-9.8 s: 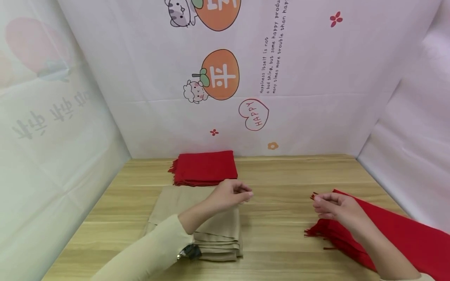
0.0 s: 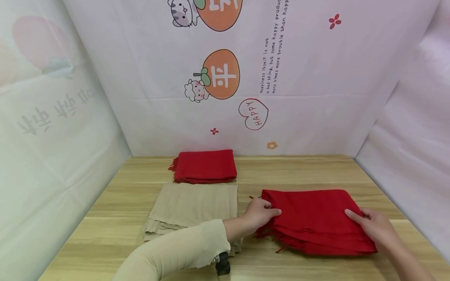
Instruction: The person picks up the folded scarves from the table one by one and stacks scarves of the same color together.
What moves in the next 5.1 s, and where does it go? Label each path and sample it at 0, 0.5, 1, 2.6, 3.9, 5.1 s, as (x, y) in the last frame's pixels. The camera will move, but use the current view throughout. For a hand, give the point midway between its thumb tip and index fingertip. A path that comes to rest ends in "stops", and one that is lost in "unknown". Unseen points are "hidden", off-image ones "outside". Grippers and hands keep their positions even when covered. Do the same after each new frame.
left hand: (279, 215) (275, 216) (273, 218) (272, 221) (200, 153) (187, 169)
right hand: (355, 209) (354, 211) (352, 218) (361, 214) (270, 163) (238, 171)

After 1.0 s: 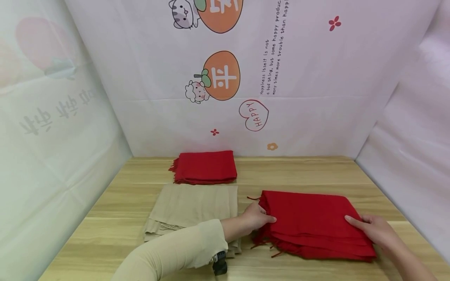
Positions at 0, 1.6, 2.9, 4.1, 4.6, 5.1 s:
left hand: (273, 219) (272, 222) (200, 153) (187, 170) stops
right hand: (353, 219) (362, 216) (270, 164) (238, 172) (238, 168) (234, 170)

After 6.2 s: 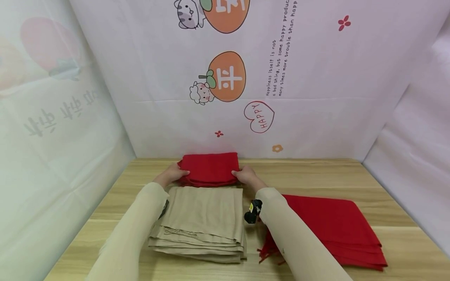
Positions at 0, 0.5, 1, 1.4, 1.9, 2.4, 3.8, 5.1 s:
left hand: (191, 172) (189, 172) (190, 171) (189, 170) (190, 168) (187, 165) (185, 162) (192, 157)
right hand: (239, 173) (238, 170) (237, 166) (236, 167) (235, 165) (234, 163) (231, 159) (241, 154)

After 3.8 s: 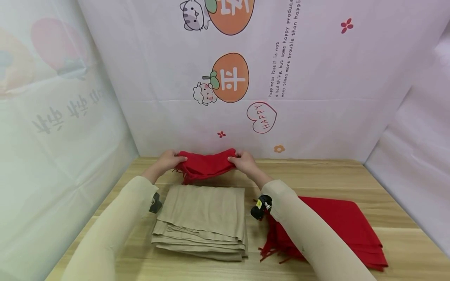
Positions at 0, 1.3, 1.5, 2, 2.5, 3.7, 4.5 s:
smaller folded red fringed scarf: (207, 165) (215, 162) (218, 161) (227, 162) (239, 163) (271, 169) (297, 176)
left hand: (188, 161) (196, 157) (199, 155) (208, 156) (219, 157) (248, 162) (269, 172)
right hand: (234, 159) (243, 154) (247, 154) (257, 155) (269, 156) (304, 160) (331, 168)

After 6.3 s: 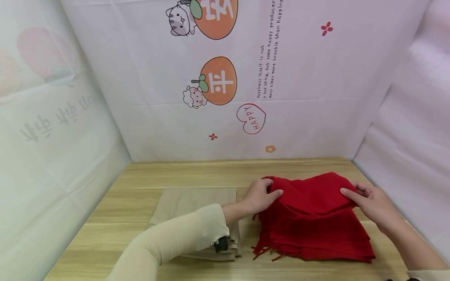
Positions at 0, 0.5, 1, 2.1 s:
smaller folded red fringed scarf: (310, 195) (313, 202) (312, 205) (313, 211)
left hand: (280, 193) (283, 199) (281, 202) (280, 211)
right hand: (346, 190) (348, 199) (350, 203) (355, 220)

